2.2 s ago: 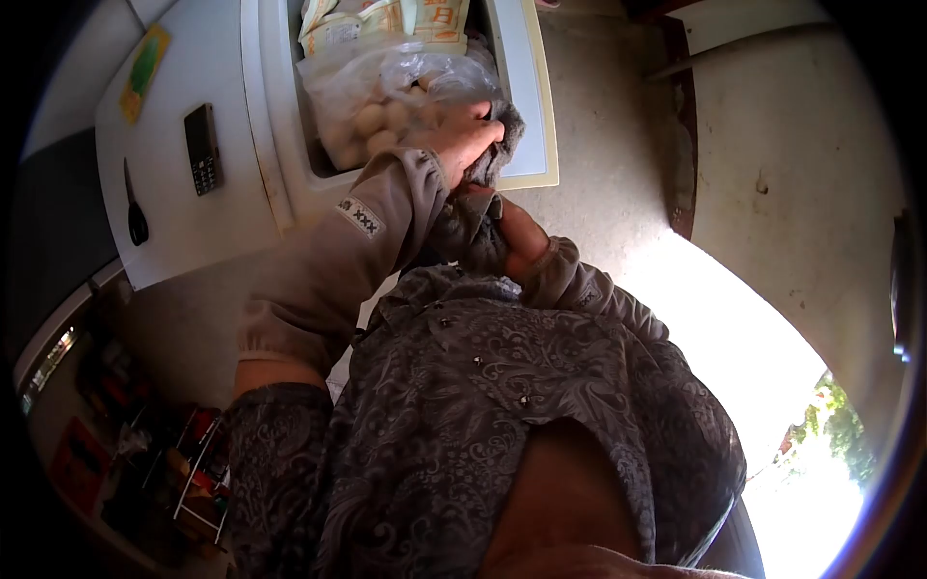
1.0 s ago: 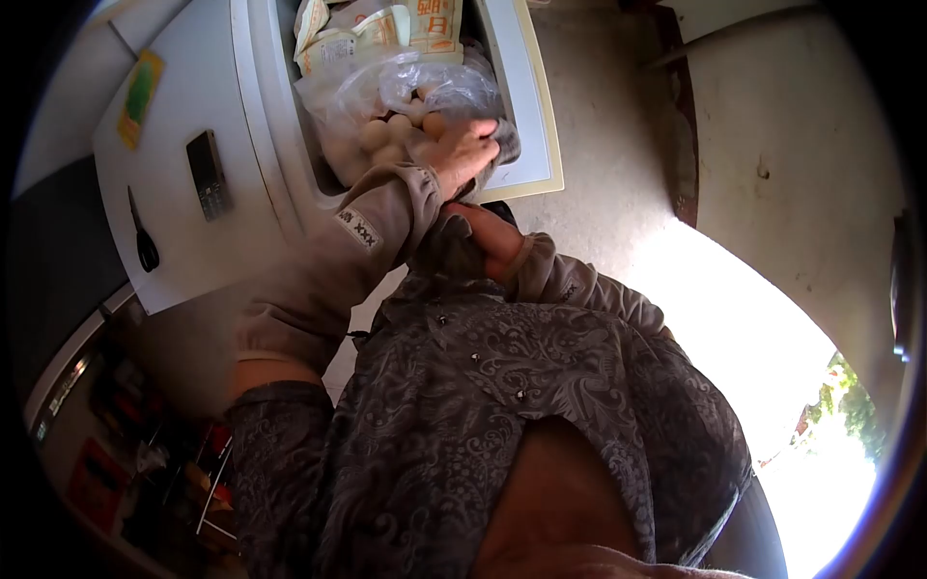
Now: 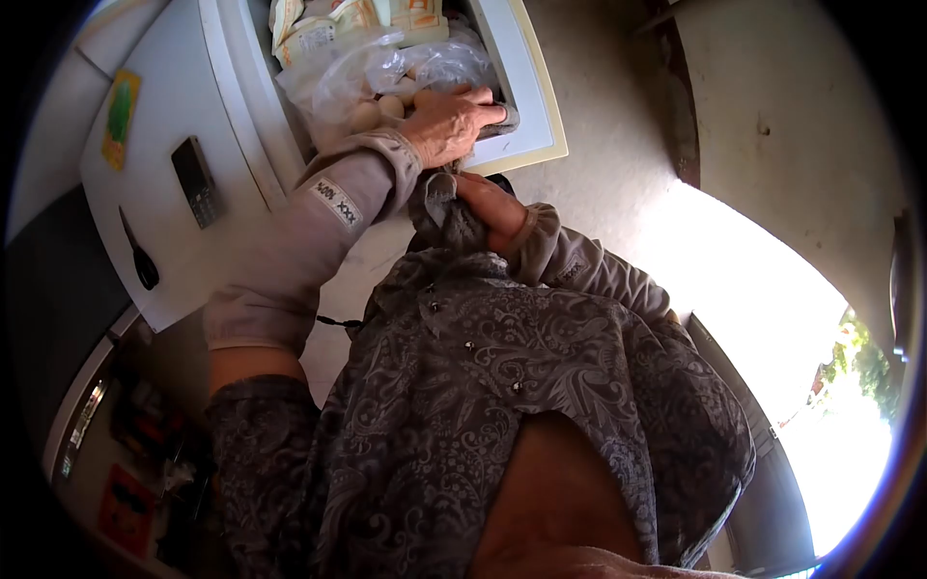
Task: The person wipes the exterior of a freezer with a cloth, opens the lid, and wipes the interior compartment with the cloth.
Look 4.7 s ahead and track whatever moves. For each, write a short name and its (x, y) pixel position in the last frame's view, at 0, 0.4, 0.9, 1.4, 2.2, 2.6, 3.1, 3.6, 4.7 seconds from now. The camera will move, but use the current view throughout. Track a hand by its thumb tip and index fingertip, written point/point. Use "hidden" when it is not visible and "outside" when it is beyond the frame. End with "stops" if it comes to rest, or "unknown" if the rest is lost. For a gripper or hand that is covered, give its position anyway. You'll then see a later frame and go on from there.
grey-brown cleaning cloth: (448, 195) (432, 171) (432, 146) (434, 146) (441, 175) (436, 179) (447, 184) (443, 192) (466, 177)
left hand: (475, 126)/(495, 123) (474, 97)/(492, 97) (457, 70)/(478, 68) (456, 74)/(481, 65) (472, 111)/(497, 109) (478, 125)/(489, 116) (479, 133)/(473, 130) (488, 132)/(493, 131) (501, 129)/(495, 127)
right hand: (440, 176)/(424, 188) (427, 138)/(408, 150) (427, 142)/(410, 149) (425, 158)/(414, 162) (418, 198)/(412, 189) (413, 206)/(405, 197) (428, 206)/(420, 197) (430, 220)/(417, 209) (467, 196)/(449, 186)

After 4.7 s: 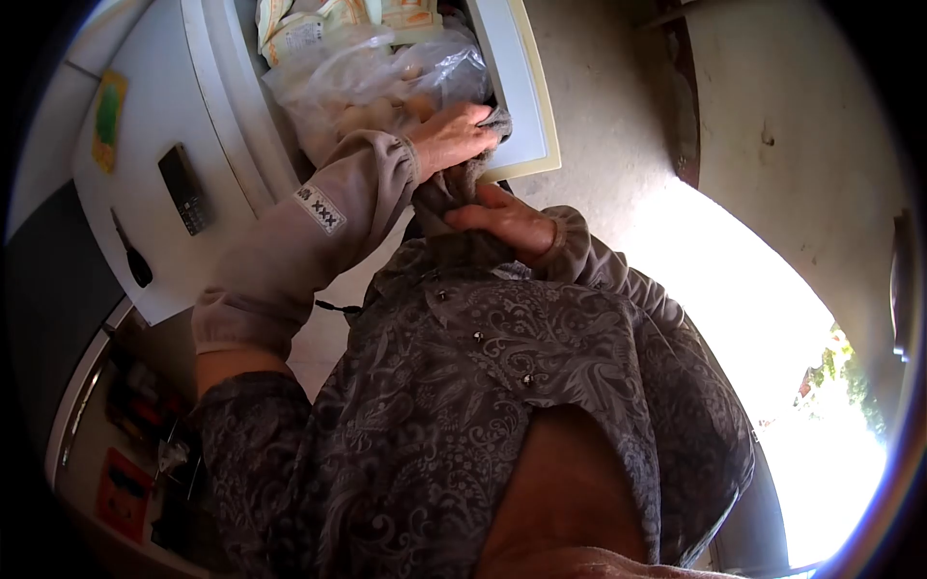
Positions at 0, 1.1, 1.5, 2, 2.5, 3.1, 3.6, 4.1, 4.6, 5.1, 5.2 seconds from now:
grey-brown cleaning cloth: (452, 191) (428, 222) (459, 218) (347, 241) (337, 254) (359, 246) (367, 246) (446, 221) (482, 213) (487, 209) (475, 203)
left hand: (490, 140)/(485, 136) (434, 165)/(445, 145) (477, 153)/(487, 137) (304, 213)/(307, 201) (297, 224)/(291, 221) (313, 242)/(306, 236) (317, 245)/(313, 237) (397, 182)/(408, 162) (460, 167)/(467, 147) (480, 154)/(483, 134) (456, 154)/(457, 137)
right hand: (450, 215)/(434, 200) (438, 241)/(417, 229) (449, 240)/(430, 226) (362, 259)/(353, 245) (333, 260)/(329, 261) (356, 248)/(346, 247) (381, 248)/(364, 244) (471, 243)/(449, 222) (494, 235)/(471, 216) (497, 228)/(475, 217) (502, 230)/(482, 219)

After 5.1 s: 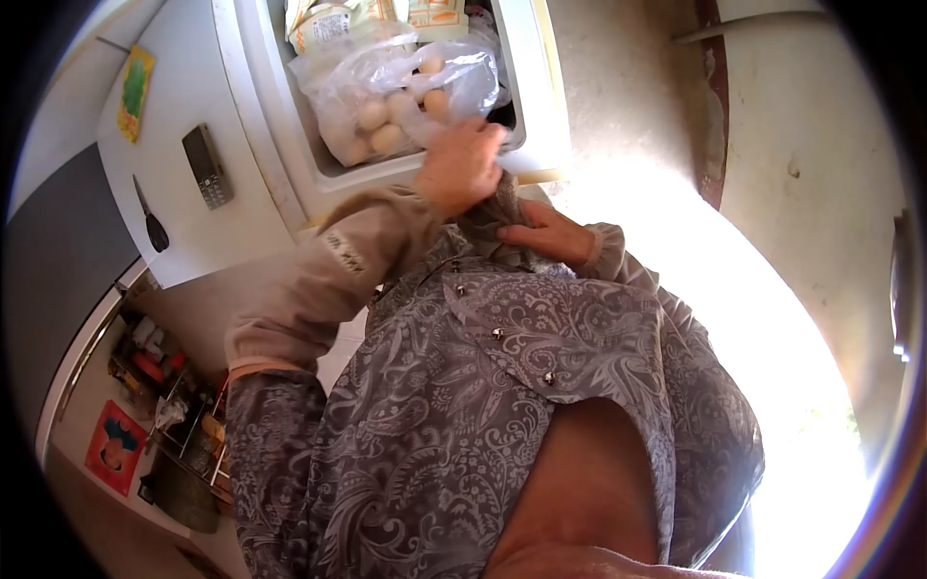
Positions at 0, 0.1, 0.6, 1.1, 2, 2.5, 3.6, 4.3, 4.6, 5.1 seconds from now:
grey-brown cleaning cloth: (492, 213) (482, 206) (475, 213) (473, 204) (474, 203) (472, 196) (514, 182) (479, 196) (483, 189) (481, 184)
left hand: (491, 158)/(496, 139) (468, 155)/(471, 138) (495, 140)/(483, 131) (505, 135)/(496, 124) (517, 136)/(508, 132) (524, 146)/(520, 130) (422, 178)/(435, 166) (521, 130)/(519, 119) (523, 143)/(516, 118) (518, 146)/(518, 117)
right hand: (499, 233)/(481, 219) (504, 235)/(488, 221) (491, 242)/(475, 224) (491, 242)/(477, 227) (486, 230)/(472, 219) (488, 232)/(475, 219) (477, 227)/(462, 212) (499, 235)/(500, 204) (507, 221)/(509, 190) (505, 212)/(505, 183)

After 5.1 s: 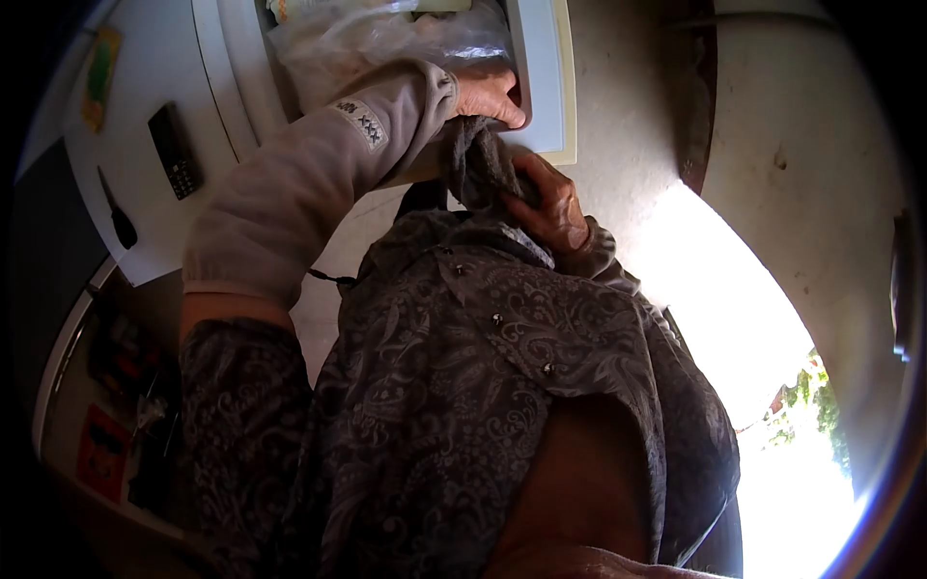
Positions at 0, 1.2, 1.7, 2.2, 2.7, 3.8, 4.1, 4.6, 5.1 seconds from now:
grey-brown cleaning cloth: (481, 166) (479, 166) (469, 172) (519, 184) (391, 187) (493, 117) (498, 117) (493, 115) (505, 113)
left hand: (523, 127)/(519, 95) (504, 123)/(494, 110) (480, 127)/(471, 112) (521, 144)/(536, 123) (365, 165)/(366, 146) outside outside outside outside
right hand: (507, 197)/(509, 166) (509, 202)/(510, 166) (505, 206)/(503, 168) (532, 200)/(539, 166) (416, 205)/(410, 171) (558, 130)/(561, 111) (558, 128)/(563, 111) (556, 129)/(561, 112) (570, 126)/(556, 106)

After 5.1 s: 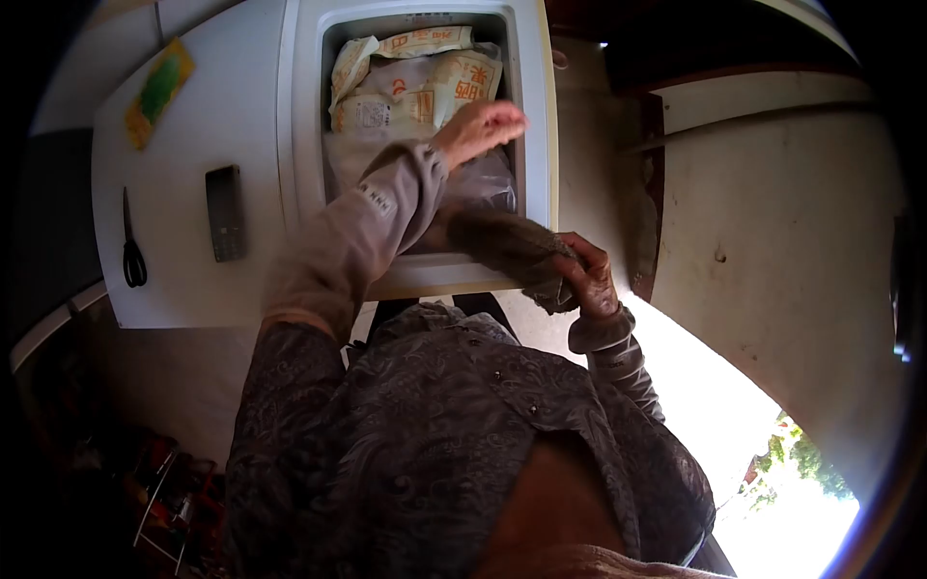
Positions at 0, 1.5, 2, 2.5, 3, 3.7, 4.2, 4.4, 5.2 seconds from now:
grey-brown cleaning cloth: (514, 249) (521, 228) (515, 197) (523, 212) stops
left hand: (525, 129)/(521, 128) (517, 167)/(511, 161) (513, 93)/(506, 85) (516, 123)/(515, 123) (517, 80)/(511, 82) (520, 86)/(512, 84) (509, 28)/(506, 37) (514, 9)/(504, 18) (511, 14)/(501, 22)
right hand: (558, 259)/(549, 244) (543, 238)/(531, 207) (544, 205)/(547, 168) (542, 216)/(535, 199) (539, 209)/(536, 191) stops

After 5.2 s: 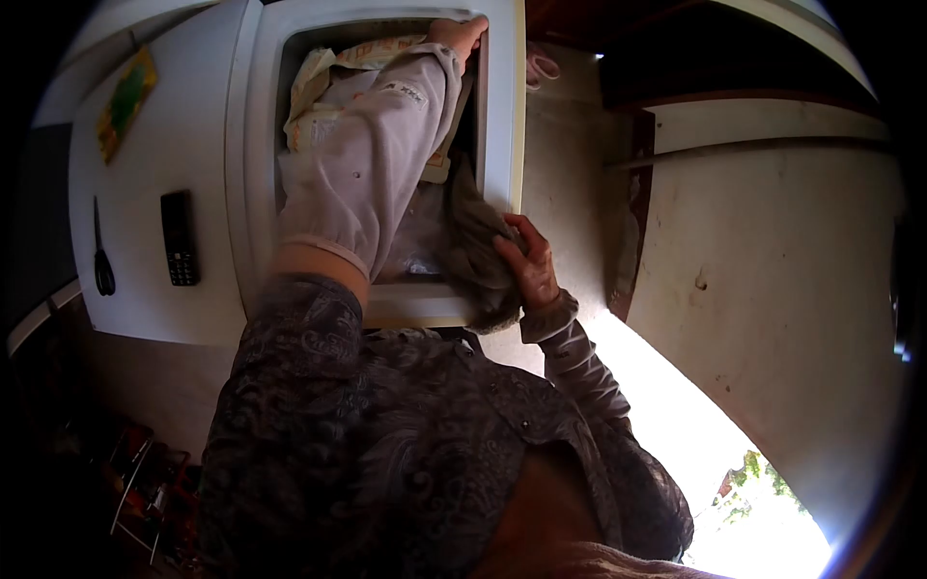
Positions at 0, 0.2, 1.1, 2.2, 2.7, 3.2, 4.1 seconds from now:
grey-brown cleaning cloth: (479, 246) (482, 248) (483, 263) (350, 99) (367, 110) (345, 104) (354, 93)
left hand: (486, 22)/(475, 31) (486, 15)/(476, 28) (451, 210)/(461, 204) (305, 32)/(305, 22) (336, 29)/(337, 10) (295, 50)/(280, 28) (305, 34)/(301, 19)
right hand: (497, 243)/(500, 222) (496, 240)/(499, 221) (508, 232)/(482, 197) (345, 74)/(336, 83) (370, 88)/(362, 97) (346, 85)/(339, 95) (363, 61)/(349, 71)

